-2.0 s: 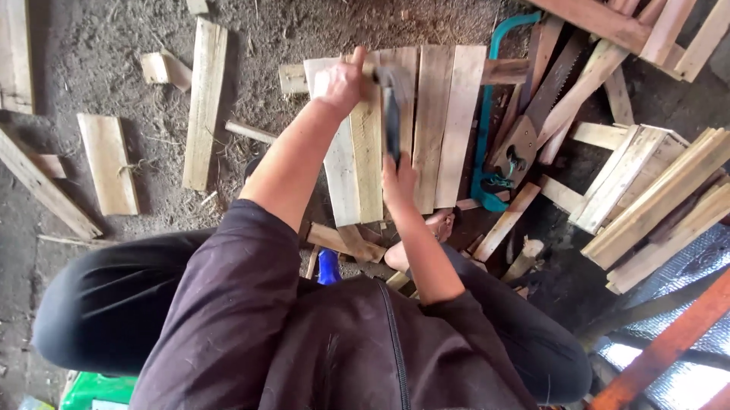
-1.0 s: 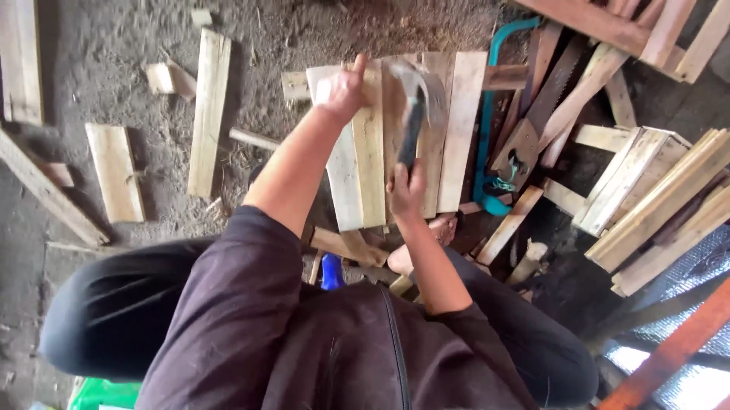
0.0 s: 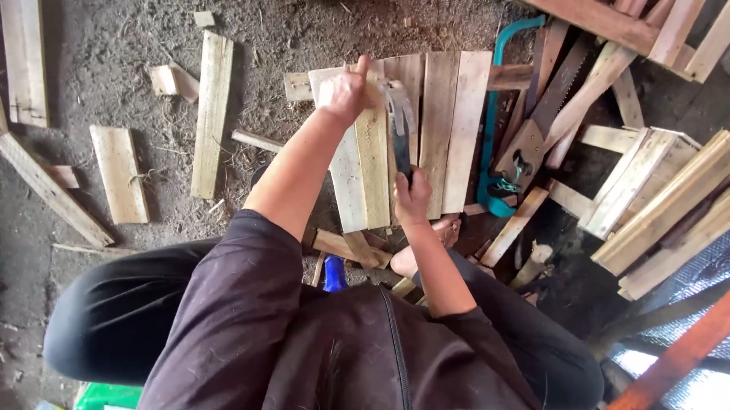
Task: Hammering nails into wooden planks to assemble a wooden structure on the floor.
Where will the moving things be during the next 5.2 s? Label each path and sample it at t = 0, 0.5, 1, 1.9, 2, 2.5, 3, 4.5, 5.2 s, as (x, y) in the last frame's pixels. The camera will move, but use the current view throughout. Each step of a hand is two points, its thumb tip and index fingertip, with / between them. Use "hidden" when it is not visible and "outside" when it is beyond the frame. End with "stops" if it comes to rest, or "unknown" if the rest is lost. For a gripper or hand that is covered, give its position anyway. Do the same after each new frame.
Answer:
claw hammer with dark handle: (400, 137) (408, 135) (399, 126) (397, 126) (397, 128) (399, 131) (395, 148) (411, 123) (403, 120)
left hand: (368, 97)/(362, 63) (365, 91)/(364, 53) (359, 90)/(364, 64) (379, 86)/(372, 54) (373, 94)/(365, 68) (390, 85)/(360, 55) (360, 86)/(361, 60) (366, 109)/(362, 63) (323, 103)/(307, 110)
right hand: (399, 175)/(401, 171) (405, 171)/(407, 167) (401, 161)/(400, 160) (394, 164)/(392, 173) (396, 167)/(397, 179) (395, 169)/(393, 179) (393, 187)/(391, 193) (404, 162)/(403, 163) (401, 154)/(400, 158)

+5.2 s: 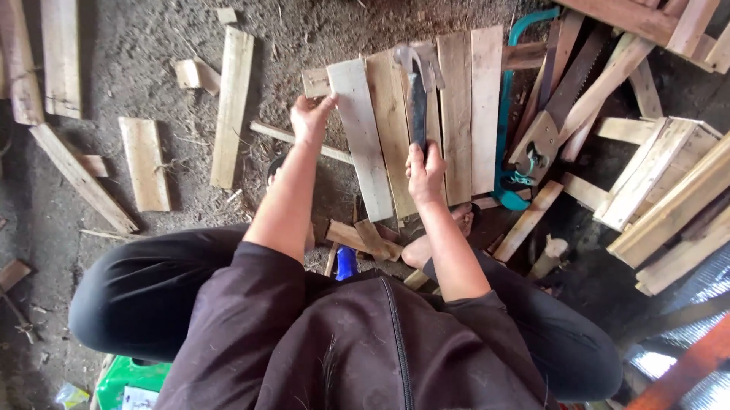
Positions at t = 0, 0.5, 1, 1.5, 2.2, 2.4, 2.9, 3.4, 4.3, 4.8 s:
claw hammer with dark handle: (417, 110) (422, 113) (511, 97) (506, 109) (490, 136) (483, 136) (460, 126) (486, 112) (488, 92) (474, 83)
panel of planks nailed to a crossbar: (415, 125) (418, 127) (424, 126) (425, 128) (419, 132) (419, 130) (405, 127) (409, 122) (392, 126) (399, 121)
left hand: (339, 95)/(324, 103) (347, 93)/(325, 98) (342, 92)/(318, 96) (319, 77)/(319, 93) (334, 46)/(335, 60) (325, 45)/(328, 58) (294, 44)/(297, 71) (293, 42)/(297, 59) (261, 78)/(261, 80) (293, 49)/(301, 78)
right hand: (415, 144)/(413, 149) (416, 144)/(421, 152) (477, 135)/(505, 122) (477, 141)/(490, 137) (463, 164)/(468, 159) (457, 165)/(463, 157) (435, 157)/(444, 153) (459, 142)/(468, 135) (469, 110)/(478, 98) (461, 111)/(469, 102)

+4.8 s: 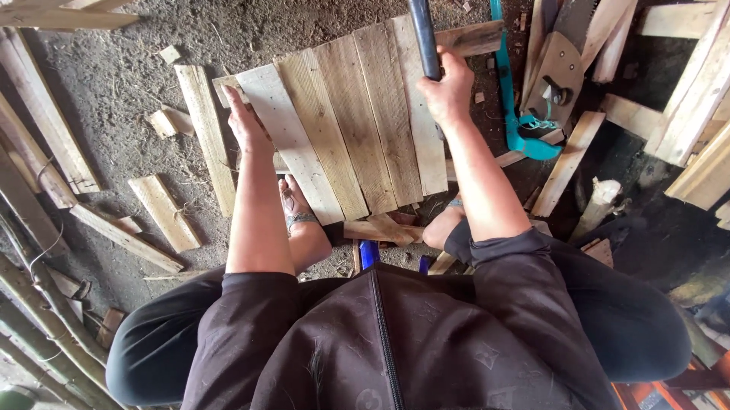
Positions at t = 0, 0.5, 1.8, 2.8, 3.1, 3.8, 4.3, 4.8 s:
claw hammer with dark handle: (425, 40) (442, 43) (446, 65) (432, 34) (436, 35) (494, 58) (486, 91) (495, 104)
panel of planks nailed to a crossbar: (349, 123) (351, 124) (360, 133) (349, 115) (350, 115) (337, 107) stops
small metal nail: hidden hidden hidden (295, 62) (303, 64) (211, 73) (210, 52) (188, 10)
left hand: (226, 90)/(250, 110) (235, 93)/(248, 118) (237, 107)/(234, 115) (298, 59)/(296, 47) (299, 64)/(304, 53) (215, 73)/(224, 81) (212, 56)/(218, 70) (200, 16)/(211, 25)
right hand: (423, 78)/(426, 65) (436, 72)/(440, 61) (436, 90)/(443, 78) (426, 69)/(426, 55) (428, 66)/(429, 52) (470, 90)/(475, 89) (458, 131)/(464, 130) (472, 180)/(479, 164)

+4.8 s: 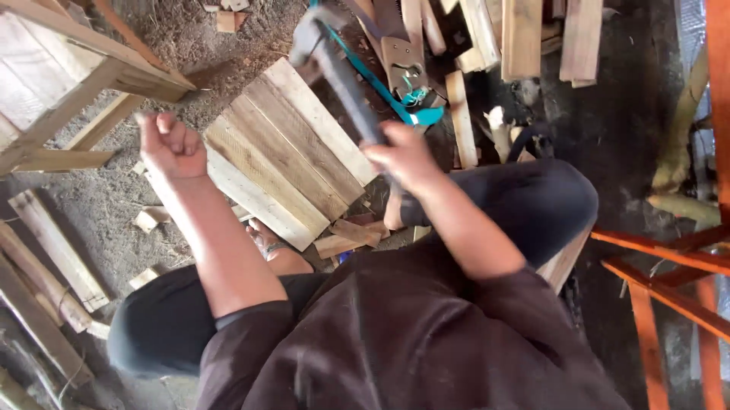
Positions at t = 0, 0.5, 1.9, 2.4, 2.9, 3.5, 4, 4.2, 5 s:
claw hammer with dark handle: (348, 91) (556, 115) hidden hidden (456, 169) stops
panel of planks nailed to a crossbar: (285, 154) (285, 154) (285, 154) (275, 152) (284, 142) (287, 131) stops
small wooden block: hidden hidden outside (321, 12) (325, 84) hidden hidden hidden hidden
small metal nail: (139, 117) (169, 120) hidden hidden hidden hidden hidden hidden hidden
left hand: (149, 119)/(157, 122) (152, 110)/(157, 107) (218, 33)/(228, 28) (306, 48)/(279, 61) (303, 62)/(299, 63) (305, 54)/(299, 57) (272, 19)/(273, 20) (275, 60)/(259, 62) (279, 73)/(269, 76)
right hand: (370, 152)/(374, 141) (543, 163)/(548, 150) outside (317, 21)/outside (320, 85)/(321, 70) (322, 68)/(317, 68) (314, 86)/(314, 88) (309, 91)/(310, 84) (302, 102)/(313, 83)

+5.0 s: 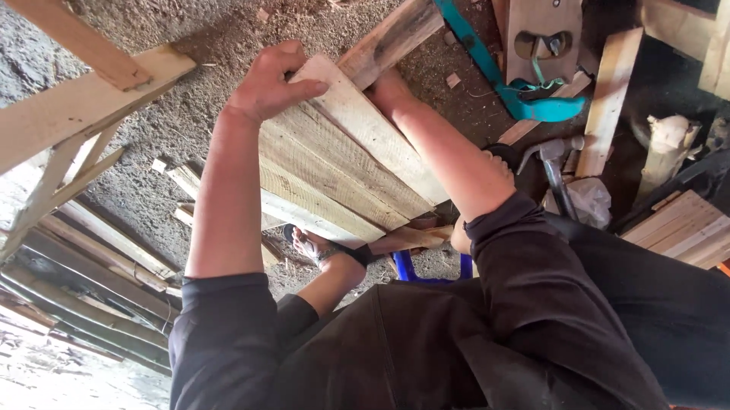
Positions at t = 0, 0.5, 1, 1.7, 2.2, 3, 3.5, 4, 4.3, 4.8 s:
panel of planks nailed to a crossbar: (336, 159) (338, 157) (334, 162) (337, 165) (336, 171) (340, 174) (353, 185) (333, 182) (331, 179) (341, 168)
small metal nail: hidden hidden hidden hidden hidden hidden hidden hidden (264, 185) (206, 95)
left hand: (327, 89)/(313, 86) (327, 82)/(308, 83) (326, 81)/(316, 72) (337, 88)/(320, 83) (339, 93)/(315, 76) (208, 179)/(197, 155) (235, 194)/(238, 186) (262, 194)/(265, 193) (281, 182)/(281, 185) (227, 106)/(230, 108)
right hand: (354, 98)/(369, 61) (360, 95)/(368, 77) (359, 82)/(360, 74) (364, 92)/(370, 83) (386, 110)/(382, 101) (383, 116)/(385, 97) (384, 115)/(388, 99) (374, 117)/(378, 111) (366, 111)/(377, 99) (381, 89)/(381, 72)

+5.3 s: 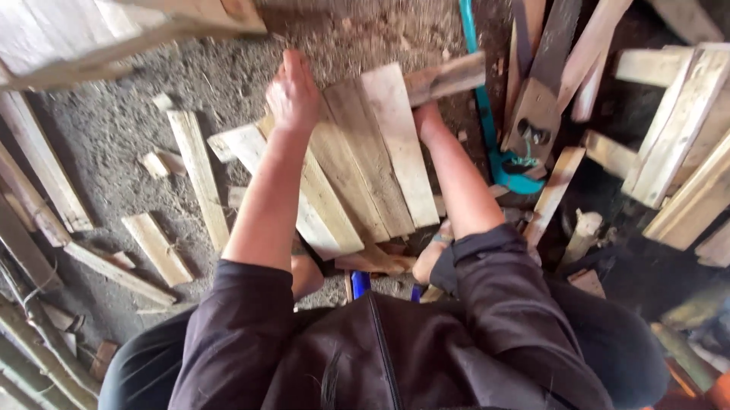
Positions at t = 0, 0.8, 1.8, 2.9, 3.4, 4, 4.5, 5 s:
panel of planks nailed to a crossbar: (348, 162) (340, 165) (359, 159) (355, 162) (355, 176) (349, 173) stops
narrow wooden batten: (237, 197) (237, 197) (237, 197) (237, 197) (237, 197) (246, 200) (251, 193) (255, 196)
left hand: (301, 63)/(299, 66) (295, 63)/(295, 63) (298, 70)/(299, 73) (298, 71)/(303, 75) (172, 106)/(177, 103) (261, 194)/(266, 192) (264, 206)/(268, 204) (269, 208)/(274, 206)
right hand: (400, 97)/(407, 87) (402, 110)/(411, 104) (406, 90)/(402, 87) (412, 107)/(402, 100) (419, 110)/(406, 109) (411, 109)/(404, 108) (402, 110)/(396, 111) (398, 114)/(407, 103)

